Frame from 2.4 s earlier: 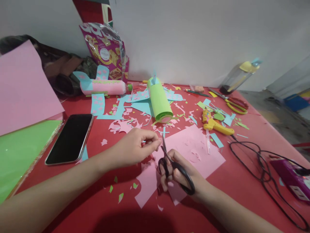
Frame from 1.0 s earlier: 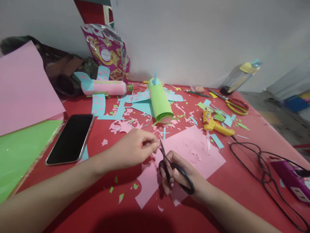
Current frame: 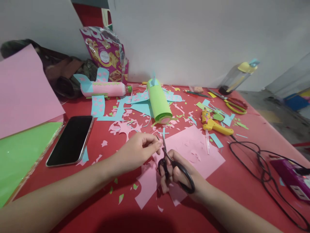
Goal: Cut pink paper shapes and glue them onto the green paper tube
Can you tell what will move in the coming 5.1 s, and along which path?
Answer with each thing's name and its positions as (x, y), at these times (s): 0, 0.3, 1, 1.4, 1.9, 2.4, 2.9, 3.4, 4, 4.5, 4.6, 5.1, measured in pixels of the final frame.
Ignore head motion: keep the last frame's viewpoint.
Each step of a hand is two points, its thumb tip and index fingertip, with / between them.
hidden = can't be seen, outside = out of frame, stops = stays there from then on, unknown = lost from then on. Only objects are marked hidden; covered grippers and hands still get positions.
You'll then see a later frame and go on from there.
black-handled scissors: (167, 158) (167, 157) (166, 159) (166, 159) (166, 160) (166, 161) (166, 161) (165, 160) (179, 151) (183, 150) (185, 148) (188, 148)
small pink paper star: (161, 144) (162, 144) (163, 146) (163, 147) (163, 147) (164, 148) (164, 146) (161, 143) (163, 166) (165, 162) (166, 160) (170, 156)
left hand: (163, 144)/(155, 155) (164, 143)/(160, 156) (165, 146)/(159, 161) (164, 146)/(159, 162) (163, 148)/(157, 163) (163, 149)/(157, 164) (164, 147)/(157, 161) (161, 142)/(149, 152) (159, 166)/(150, 169) (161, 161)/(159, 170) (162, 160)/(163, 168) (170, 155)/(166, 166)
right hand: (174, 168)/(170, 167) (174, 166)/(171, 166) (172, 170)/(168, 169) (170, 170)/(168, 170) (167, 168)/(165, 170) (167, 170)/(167, 171) (167, 169)/(167, 170) (165, 170)/(170, 170) (165, 165)/(179, 156) (166, 161)/(179, 155) (169, 157)/(182, 153) (172, 154)/(185, 152)

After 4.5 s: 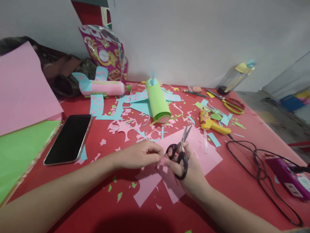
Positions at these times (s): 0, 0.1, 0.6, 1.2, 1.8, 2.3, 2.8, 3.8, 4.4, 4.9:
black-handled scissors: (181, 148) (183, 146) (186, 146) (186, 145) (186, 145) (166, 153) stops
small pink paper star: (163, 160) (164, 158) (168, 154) (169, 153) (169, 153) (154, 126) (159, 138) (161, 140) stops
left hand: (160, 159)/(158, 168) (161, 158)/(161, 166) (169, 153)/(164, 165) (166, 154)/(163, 165) (167, 152)/(164, 165) (153, 127)/(148, 139) (157, 138)/(153, 147) (160, 139)/(158, 149) stops
right hand: (164, 159)/(178, 153) (167, 155)/(180, 151) (170, 152)/(183, 150) (171, 152)/(184, 149) (171, 152)/(185, 149) (166, 167)/(168, 159) (172, 174)/(166, 163) (177, 172)/(168, 163) (176, 169)/(168, 164) (179, 173)/(167, 164)

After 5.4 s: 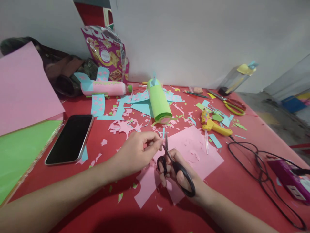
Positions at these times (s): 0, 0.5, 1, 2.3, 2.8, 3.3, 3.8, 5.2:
black-handled scissors: (168, 156) (167, 157) (167, 157) (166, 158) (165, 158) (164, 159) (164, 160) (184, 145)
small pink paper star: (163, 141) (162, 141) (162, 142) (162, 146) (162, 147) (162, 148) (162, 149) (166, 154)
left hand: (162, 141)/(155, 152) (162, 140)/(157, 151) (161, 141)/(156, 153) (162, 144)/(156, 159) (162, 147)/(157, 163) (163, 148)/(157, 165) (161, 147)/(154, 163) (162, 150)/(159, 161)
right hand: (181, 172)/(170, 166) (179, 175)/(172, 168) (177, 175)/(171, 167) (170, 172)/(169, 167) (169, 172)/(169, 170) (167, 174)/(167, 171) (167, 174)/(166, 171) (173, 154)/(186, 147)

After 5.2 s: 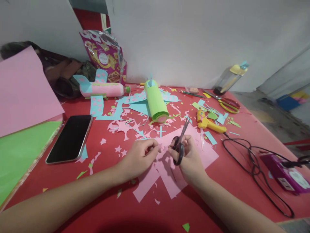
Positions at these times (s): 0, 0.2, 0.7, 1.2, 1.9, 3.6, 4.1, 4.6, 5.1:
black-handled scissors: (180, 141) (180, 142) (172, 146) (174, 144) (186, 135) (163, 163) (160, 160) (176, 150) (188, 141)
small pink paper star: (162, 149) (162, 149) (154, 152) (126, 142) hidden (133, 150) stops
pink paper strip: (145, 183) (145, 183) (145, 183) (145, 183) (145, 183) hidden (148, 184) (158, 164) (161, 154)
left hand: (158, 147)/(156, 156) (157, 147)/(156, 156) (153, 151)/(150, 161) (125, 142)/(118, 151) (135, 147)/(130, 154) unknown
right hand: (169, 150)/(181, 143) (168, 150)/(181, 144) (163, 155)/(176, 147) (165, 152)/(179, 145) (177, 143)/(189, 138) (153, 188)/(166, 156) (159, 169)/(163, 157) (168, 157)/(179, 144) (174, 147)/(189, 138)

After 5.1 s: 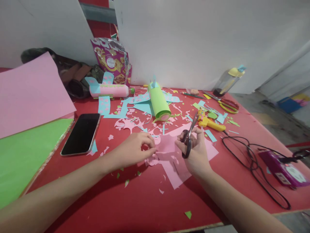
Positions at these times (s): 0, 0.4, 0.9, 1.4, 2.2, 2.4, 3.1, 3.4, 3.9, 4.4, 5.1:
black-handled scissors: (189, 135) (188, 136) (187, 137) (187, 136) (164, 153) (163, 153) (163, 153) (163, 153) (163, 153) (162, 155) (157, 158)
pink paper strip: (166, 146) (165, 147) (165, 146) (164, 146) (155, 123) (157, 123) (159, 128) (159, 126) (159, 125) (160, 127) (156, 138)
left hand: (156, 149)/(152, 156) (152, 153)/(149, 157) (154, 154)/(150, 149) (157, 154)/(154, 150) (151, 133)/(146, 128) (154, 135)/(149, 131) (158, 140)/(151, 137) (158, 140)/(151, 137) (159, 140)/(152, 136) (154, 141)/(149, 135) (148, 151)/(147, 142)
right hand: (176, 141)/(190, 133) (175, 142)/(189, 134) (174, 143)/(188, 135) (175, 142)/(188, 135) (162, 158)/(166, 154) (160, 160)/(165, 154) (160, 160)/(165, 154) (161, 160)/(165, 155) (161, 162)/(166, 155) (157, 165)/(166, 155) (161, 171)/(162, 160)

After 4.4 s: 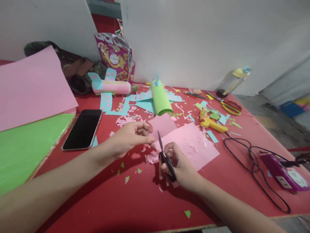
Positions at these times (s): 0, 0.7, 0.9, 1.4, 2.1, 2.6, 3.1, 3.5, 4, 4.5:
black-handled scissors: (163, 154) (159, 156) (158, 157) (160, 157) (169, 148) (174, 146) (175, 145) (172, 145) (163, 150) (161, 152)
pink paper strip: (162, 126) (158, 136) (159, 139) (159, 140) (157, 133) stops
small pink paper piece: hidden hidden hidden hidden (156, 159) (161, 157) (162, 157) (161, 154) (154, 137) (153, 144)
left hand: (155, 140)/(151, 134) (150, 149)/(149, 140) (150, 150)/(149, 141) (146, 151)/(149, 142) (155, 167)/(160, 157) (161, 158)/(160, 154) (161, 156)/(157, 164) (160, 151)/(152, 161) (156, 135)/(148, 144) (154, 143)/(146, 150)
right hand: (158, 164)/(167, 154) (162, 169)/(163, 159) (161, 169)/(162, 159) (156, 170)/(167, 158) (157, 166)/(171, 150) (162, 158)/(175, 145) (164, 156)/(176, 145) (163, 154)/(174, 146) (172, 167)/(167, 155) (173, 170)/(165, 158)

